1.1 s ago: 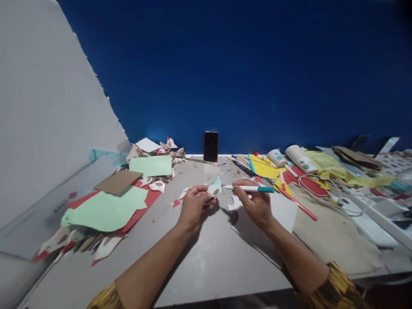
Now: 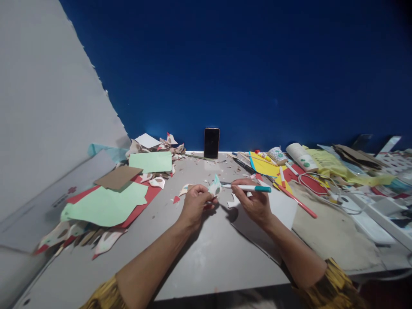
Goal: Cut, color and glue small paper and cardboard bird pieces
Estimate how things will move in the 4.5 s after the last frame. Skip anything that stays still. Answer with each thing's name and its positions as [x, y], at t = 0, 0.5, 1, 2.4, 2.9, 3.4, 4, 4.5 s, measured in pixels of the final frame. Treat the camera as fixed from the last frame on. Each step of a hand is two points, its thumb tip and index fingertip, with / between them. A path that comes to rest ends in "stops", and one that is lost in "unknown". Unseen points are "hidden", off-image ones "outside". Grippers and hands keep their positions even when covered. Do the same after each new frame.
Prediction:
white marker with teal cap: [248, 187] [249, 187] [248, 188] [245, 191] [244, 193] [244, 195] stops
right hand: [233, 186]/[231, 187] [234, 186]/[232, 187] [234, 186]/[233, 189] [231, 189]/[230, 190] [229, 191]/[229, 192] [227, 194]/[226, 195] stops

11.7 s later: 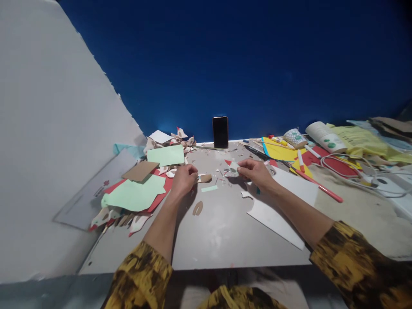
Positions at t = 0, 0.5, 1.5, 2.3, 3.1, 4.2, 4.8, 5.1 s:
paper bird with pale green tail: [234, 166] [228, 174] [230, 172] [239, 168] stops
paper bird with teal wing: [200, 179] [200, 179] [200, 179] [200, 179] [200, 177] [198, 169] [200, 174] [198, 169]
left hand: [196, 177]/[198, 175] [198, 178]/[199, 184] [205, 188]/[205, 190] [188, 182]/[191, 184] [199, 179]/[199, 175] [195, 173]/[194, 171] [203, 178]/[205, 174] [203, 178]/[204, 176]
right hand: [237, 169]/[238, 168] [235, 176]/[232, 175] [239, 173]/[235, 171] [248, 168]/[246, 169] stops

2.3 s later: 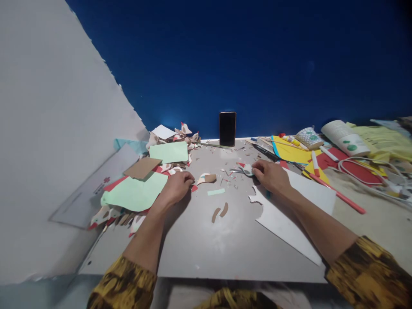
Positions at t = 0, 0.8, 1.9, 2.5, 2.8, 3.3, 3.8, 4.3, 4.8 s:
white marker with teal cap: hidden hidden hidden hidden hidden [271, 180] [271, 184] [261, 163] [263, 168]
paper bird with teal wing: [202, 179] [204, 177] [202, 169] [204, 174] [202, 169] stops
left hand: [191, 182]/[194, 184] [202, 179]/[203, 174] [199, 172]/[198, 171] [207, 179]/[209, 174] [207, 178]/[208, 176] [217, 206]/[220, 186] [221, 197]/[223, 187] [223, 207]/[221, 201] [228, 211]/[229, 196]
right hand: [255, 170]/[253, 170] [256, 167]/[254, 168] [255, 166]/[252, 169] [253, 168]/[250, 170] [254, 168]/[251, 170] [293, 156]/[286, 158] [271, 188]/[267, 188] [260, 162]/[262, 157] [264, 159]/[263, 162]

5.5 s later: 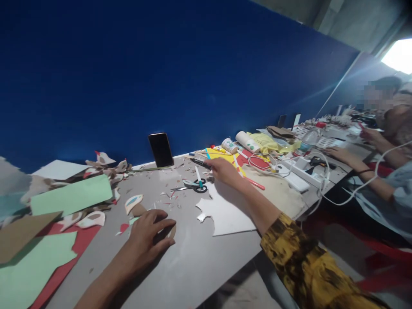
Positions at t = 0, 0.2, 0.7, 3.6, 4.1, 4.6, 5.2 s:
curved cardboard strip: [173, 231] [173, 231] [173, 231] hidden hidden [212, 220] [208, 217]
black hot glue gun: [316, 161] [316, 161] [316, 161] hidden [354, 125] [284, 152] [240, 205]
right hand: [212, 170]/[206, 165] [245, 166]/[244, 170] [253, 178]/[255, 179] unknown

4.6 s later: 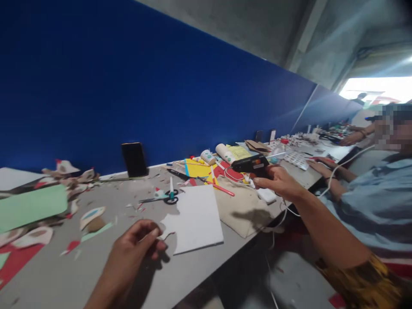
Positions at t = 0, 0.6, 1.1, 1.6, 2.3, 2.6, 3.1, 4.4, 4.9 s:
curved cardboard strip: [166, 235] [166, 227] [170, 232] [173, 233] [176, 232] [176, 233] [176, 233] [154, 245] [147, 256]
black hot glue gun: [251, 166] [205, 220] [205, 226] [205, 229] [207, 229] [207, 230] [208, 229] [210, 225] [207, 228]
left hand: [159, 227]/[155, 231] [168, 239]/[164, 242] [171, 242]/[169, 248] [173, 242]/[170, 249] [177, 243]/[173, 249] [177, 242]/[174, 250] [178, 241]/[174, 250] [150, 259]/[148, 267] [113, 255]/[113, 263]
right hand: [252, 181]/[253, 182] [200, 236]/[210, 244] [200, 241]/[207, 244] [201, 242]/[206, 246] [204, 242]/[212, 246] [204, 243]/[211, 246] [204, 243]/[213, 245] [206, 241]/[215, 243] [204, 241]/[209, 244]

